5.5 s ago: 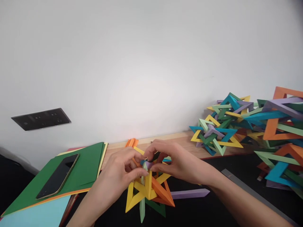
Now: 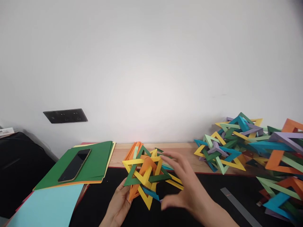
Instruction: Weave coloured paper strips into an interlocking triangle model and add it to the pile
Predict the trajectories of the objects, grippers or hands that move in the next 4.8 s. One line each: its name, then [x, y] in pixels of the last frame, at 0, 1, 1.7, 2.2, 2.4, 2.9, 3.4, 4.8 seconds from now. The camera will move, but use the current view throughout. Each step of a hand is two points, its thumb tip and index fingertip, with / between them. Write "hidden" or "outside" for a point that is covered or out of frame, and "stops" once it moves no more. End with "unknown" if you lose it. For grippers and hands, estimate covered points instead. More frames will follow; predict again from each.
interlocking paper triangle model: [145, 175] [146, 181] [155, 177] [149, 170] [146, 170] [149, 172] stops
purple folded paper strip: [183, 203] [183, 203] [183, 203] [183, 203] [183, 203] [186, 202] [166, 173] [173, 174]
left hand: [137, 183]/[134, 177] [123, 180]/[120, 172] [138, 175]/[141, 170] [137, 163]/[138, 160] [134, 164]/[136, 162] [135, 165]/[136, 157] [136, 165]/[134, 155] [137, 167]/[134, 155]
right hand: [156, 199]/[159, 158] [166, 183]/[160, 171] [173, 170]/[166, 163] [174, 166]/[172, 157] [188, 195]/[186, 191] [202, 201]/[204, 206] [180, 177]/[178, 174] [188, 178]/[187, 181]

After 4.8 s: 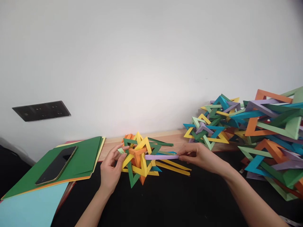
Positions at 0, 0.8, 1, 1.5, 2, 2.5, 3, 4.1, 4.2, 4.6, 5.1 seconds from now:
purple folded paper strip: [163, 157] [166, 160] [164, 158] [153, 162] [147, 162] [147, 162] [147, 160] [147, 158] [147, 158] [148, 159] [153, 162]
left hand: [126, 153]/[123, 143] [125, 153]/[124, 145] [125, 154]/[125, 145] [131, 161]/[125, 145] [135, 166]/[127, 146] [131, 159]/[128, 149] [128, 158]/[129, 158] [126, 157]/[130, 159] [125, 157]/[130, 160] [125, 157]/[129, 159] [129, 159]/[133, 160]
right hand: [178, 157]/[177, 161] [186, 158]/[181, 161] [184, 156]/[182, 162] [171, 162]/[171, 166] [163, 169]/[161, 170] [160, 184]/[159, 168] [163, 168]/[157, 161] [163, 165]/[159, 157] [163, 165]/[158, 157] [163, 166]/[158, 157] [159, 172]/[160, 155]

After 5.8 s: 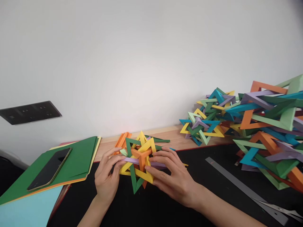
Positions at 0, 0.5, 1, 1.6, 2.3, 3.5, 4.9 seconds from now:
interlocking paper triangle model: [141, 161] [142, 160] [139, 164] [134, 168] [135, 170] [136, 169] [137, 174]
purple folded paper strip: [146, 163] [138, 161] [145, 163] [141, 163] [144, 162] [144, 159] [146, 160]
left hand: [122, 159]/[126, 158] [123, 159]/[126, 160] [134, 142]/[136, 150] [129, 155]/[138, 138] [135, 155]/[131, 150] [136, 148]/[132, 148] [140, 145]/[137, 143]
right hand: [155, 177]/[146, 169] [157, 170]/[149, 159] [149, 145]/[147, 145] [141, 162]/[133, 157] [134, 157]/[135, 158] [136, 149]/[137, 153] [137, 148]/[137, 151]

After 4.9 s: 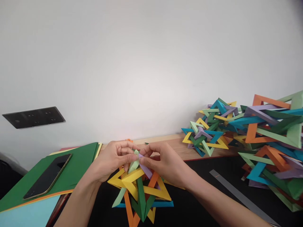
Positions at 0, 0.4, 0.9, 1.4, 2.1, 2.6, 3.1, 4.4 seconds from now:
interlocking paper triangle model: [140, 188] [142, 187] [140, 187] [143, 182] [143, 170] [145, 176] [145, 181] [145, 179]
purple folded paper strip: [150, 173] [150, 172] [149, 173] [151, 170] [147, 157] [157, 173] [155, 174] [149, 182]
right hand: [140, 159]/[140, 162] [140, 161]/[141, 165] [139, 160]/[141, 164] [141, 158]/[143, 163] [143, 153]/[142, 156] [141, 156]/[144, 155] [140, 155]/[147, 161] [144, 155]/[140, 157]

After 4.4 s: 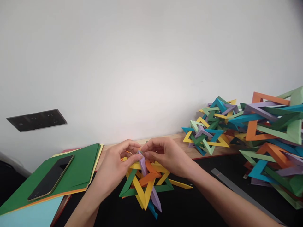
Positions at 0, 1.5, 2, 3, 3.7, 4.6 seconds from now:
interlocking paper triangle model: [146, 178] [142, 169] [141, 174] [139, 182] stops
purple folded paper strip: [150, 181] [138, 158] [136, 166] [129, 178] stops
left hand: [145, 153]/[144, 151] [122, 165]/[121, 172] [117, 154]/[118, 157] [142, 163]/[138, 161] [141, 158]/[138, 158] [144, 157]/[144, 152]
right hand: [144, 155]/[141, 156] [148, 152]/[149, 151] [148, 165]/[144, 156] [143, 164]/[143, 160] [143, 161]/[143, 159] [143, 164]/[144, 159]

